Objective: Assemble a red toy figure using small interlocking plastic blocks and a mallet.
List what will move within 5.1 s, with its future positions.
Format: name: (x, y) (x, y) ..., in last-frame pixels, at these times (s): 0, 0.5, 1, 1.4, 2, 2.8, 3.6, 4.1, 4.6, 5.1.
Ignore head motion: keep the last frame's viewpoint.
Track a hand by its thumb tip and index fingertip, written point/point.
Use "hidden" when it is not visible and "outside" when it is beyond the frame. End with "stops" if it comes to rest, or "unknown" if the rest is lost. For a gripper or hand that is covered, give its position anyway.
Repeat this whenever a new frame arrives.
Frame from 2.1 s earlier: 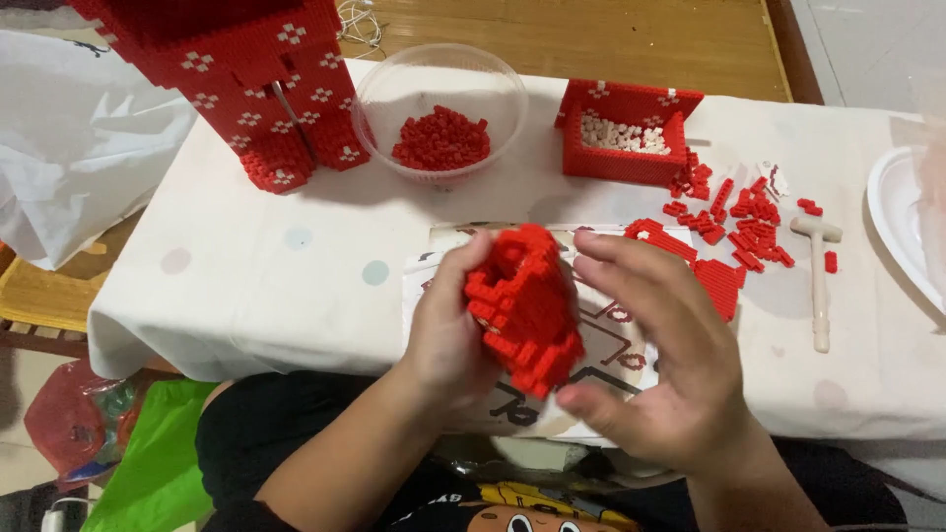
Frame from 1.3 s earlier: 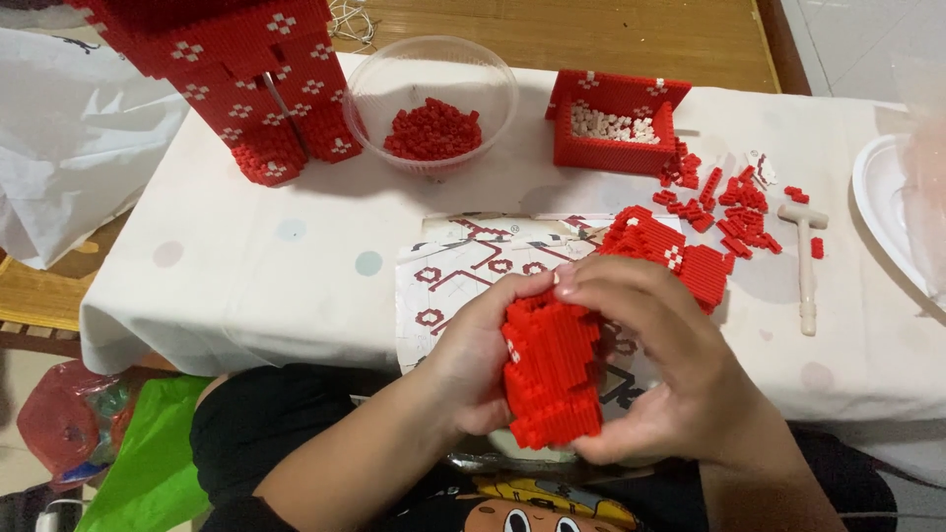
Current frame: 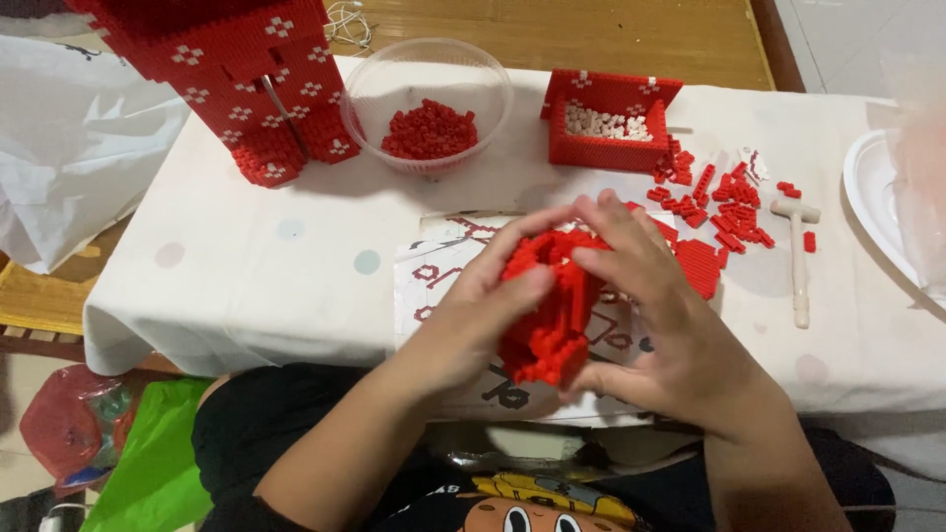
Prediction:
hollow red block limb piece: (550, 307) (542, 272) stops
hollow red block limb piece with white flowers: (683, 259) (654, 245) (642, 278) (641, 285) (638, 289) (642, 287) stops
left hand: (553, 273)/(576, 217) (554, 312)/(533, 210) (550, 312)/(534, 220) (551, 313)/(532, 212) (552, 314)/(531, 210) (560, 321)/(536, 208) (557, 319)/(539, 221) stops
right hand: (560, 388)/(581, 258) (627, 285)/(674, 210) (621, 323)/(651, 240) (617, 330)/(653, 246) (608, 338)/(648, 250) (616, 331)/(656, 233) (623, 324)/(658, 232) (622, 328)/(654, 234) stops

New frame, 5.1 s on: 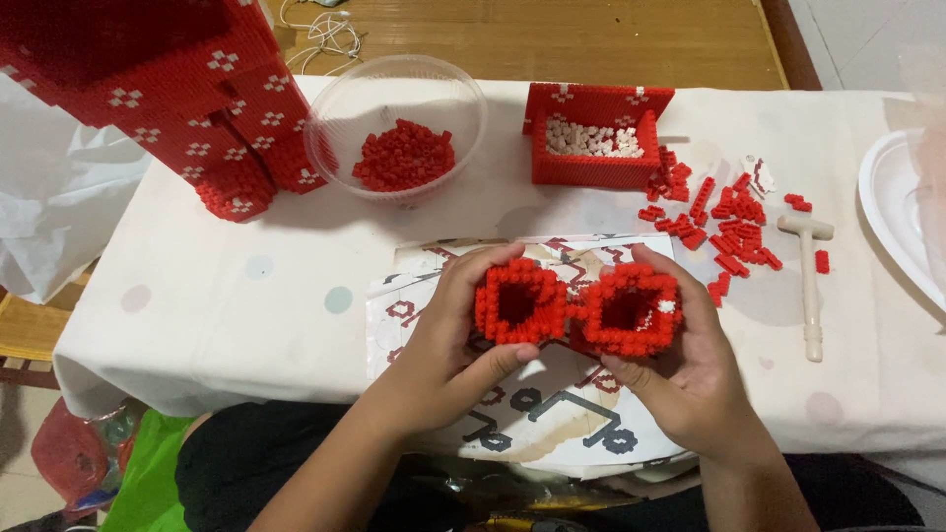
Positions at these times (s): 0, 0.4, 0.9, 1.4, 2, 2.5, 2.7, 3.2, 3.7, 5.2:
left hand: (533, 347)/(516, 247) (531, 346)/(512, 249) (531, 344)/(512, 247) (530, 344)/(512, 246) (530, 312)/(523, 269) (534, 308)/(518, 271) (536, 310)/(518, 277) (541, 313)/(516, 280) (568, 326)/(513, 284) (554, 314)/(524, 276)

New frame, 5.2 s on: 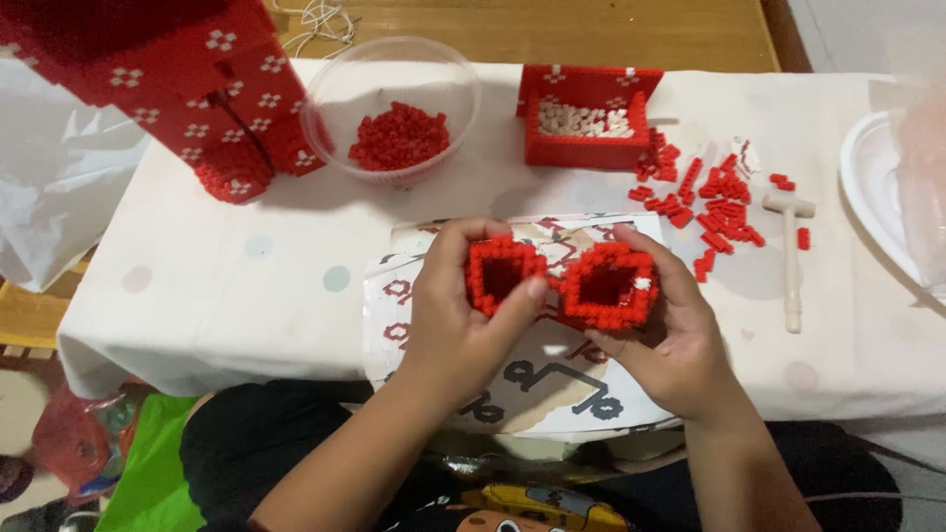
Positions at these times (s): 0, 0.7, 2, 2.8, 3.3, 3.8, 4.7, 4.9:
hollow red block limb piece: (504, 276) (485, 267) (458, 263) (533, 287) (554, 262) (502, 253) (499, 306) (496, 312)
hollow red block limb piece with white flowers: (609, 287) (616, 251) hidden (647, 236) stops
tiny red block: hidden hidden hidden (631, 284) hidden hidden (530, 360) (520, 365)
left hand: (538, 281)/(510, 246) (514, 310)/(480, 218) (485, 295)/(440, 213) (521, 312)/(532, 228) (538, 269)/(525, 211) (453, 235)/(488, 227) (474, 360)/(497, 256) (476, 388)/(495, 263)
right hand: (589, 332)/(620, 233) (605, 280)/(619, 210) (436, 127)/(442, 125) (641, 318)/(640, 282) (678, 307)/(654, 274) (611, 351)/(591, 329) (538, 369)/(527, 348) (521, 372)/(518, 351)

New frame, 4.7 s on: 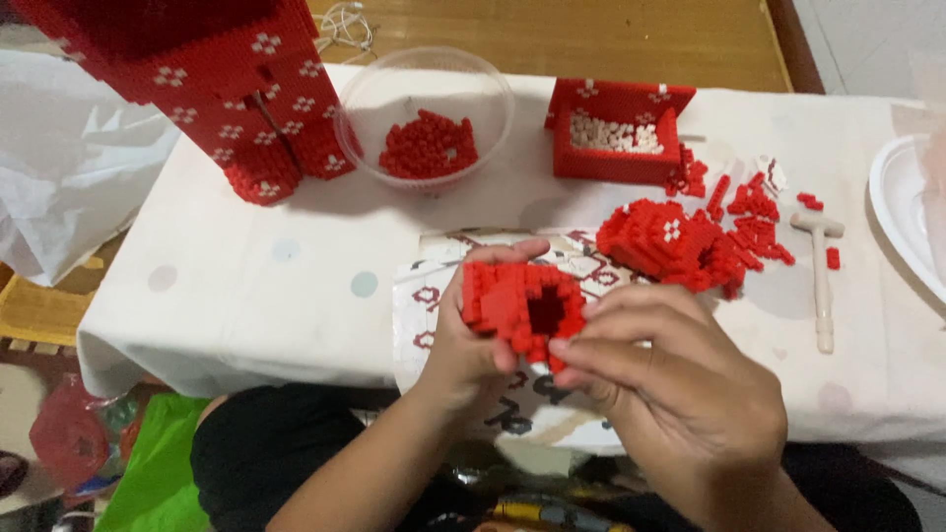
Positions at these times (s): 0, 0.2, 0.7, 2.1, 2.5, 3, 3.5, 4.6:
hollow red block limb piece: (523, 307) (521, 314) (523, 314) (523, 320) (526, 321) (528, 320) (529, 309) (511, 273)
left hand: (501, 359)/(520, 259) (503, 386)/(518, 266) (509, 381)/(517, 268) (512, 385)/(521, 272) (522, 389)/(522, 275) (527, 382)/(526, 271) (528, 355)/(524, 269) (501, 273)/(520, 244)
right hand: (564, 370)/(553, 348) (546, 372)/(545, 351) (563, 384)/(552, 362) (559, 388)/(567, 368) (581, 389)/(578, 368) (585, 385)/(579, 367) (576, 355)/(580, 349) (544, 300)/(537, 267)

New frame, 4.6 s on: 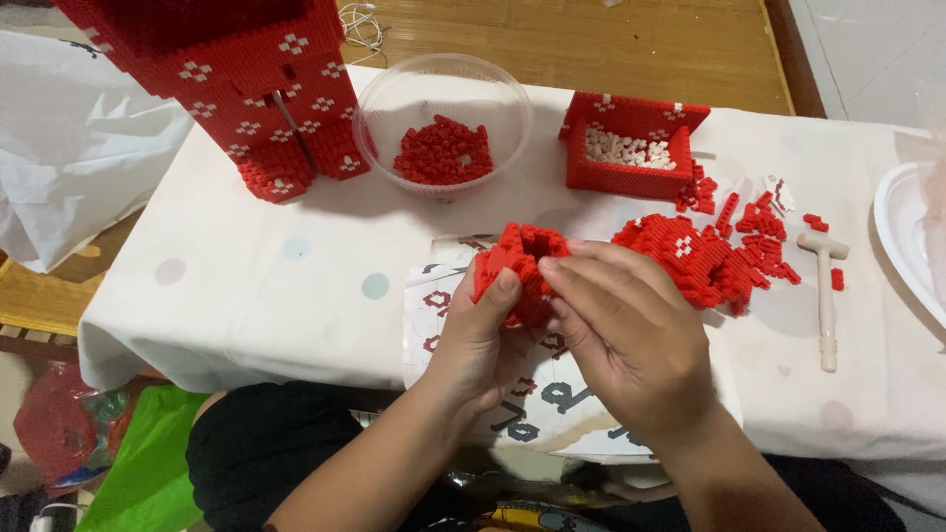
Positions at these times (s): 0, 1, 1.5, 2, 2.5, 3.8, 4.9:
hollow red block limb piece: (520, 273) (542, 273) (510, 240) (535, 289) (552, 302) (560, 294) (563, 298)
hollow red block limb piece with white flowers: (684, 259) (684, 259) (674, 230) (631, 309) (645, 314) (659, 311) (671, 311)
left hand: (512, 272)/(529, 245) (490, 263)/(512, 212) (528, 299)/(488, 182) (556, 327)/(511, 235) (576, 341)/(558, 261) (578, 343)/(561, 257) (576, 340)/(566, 258)
right hand: (555, 300)/(550, 267) (582, 365)/(587, 201) (645, 263)/(701, 179) (614, 362)/(656, 269) (616, 357)/(679, 280) (642, 347)/(672, 271) (660, 353)/(676, 266)

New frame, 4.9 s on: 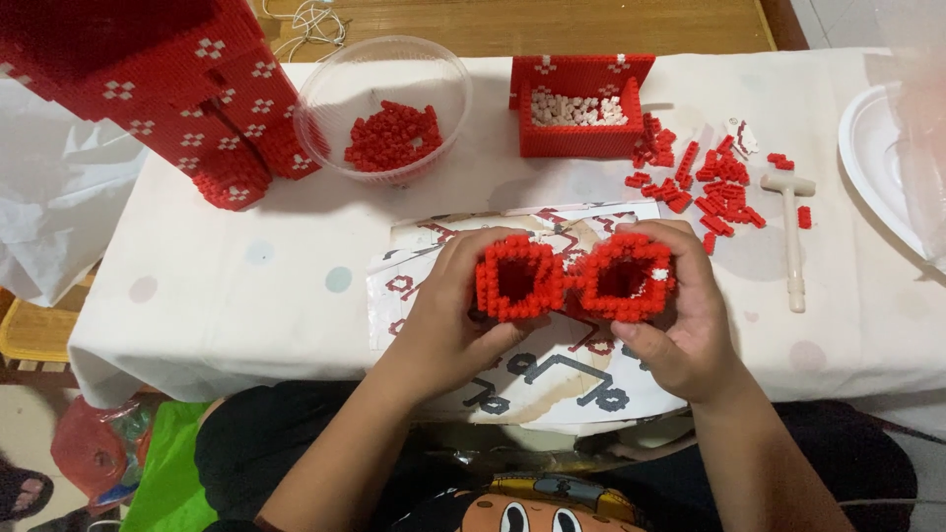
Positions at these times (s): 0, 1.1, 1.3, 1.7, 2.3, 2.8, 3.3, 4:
hollow red block limb piece: (519, 278) (519, 270) (468, 242) (438, 235) (499, 298) (510, 306) (510, 305) (518, 310)
hollow red block limb piece with white flowers: (625, 278) (620, 273) (607, 266) (576, 261) (592, 234) stops
small red oblong block: (708, 242) (708, 242) (708, 242) (708, 242) (708, 242) (698, 244) (704, 238) (580, 318)
left hand: (537, 318)/(516, 236) (530, 316)/(502, 215) (508, 297)/(447, 212) (432, 262)/(430, 182) (517, 332)/(509, 243) (513, 346)/(525, 258) (520, 347)/(525, 254) (537, 349)/(531, 262)
right hand: (621, 322)/(632, 231) (619, 316)/(636, 226) (582, 305)/(622, 223) (559, 257)/(590, 193) (702, 266)/(693, 229) (696, 251)/(694, 234) (700, 242)/(711, 215) (587, 325)/(587, 297)

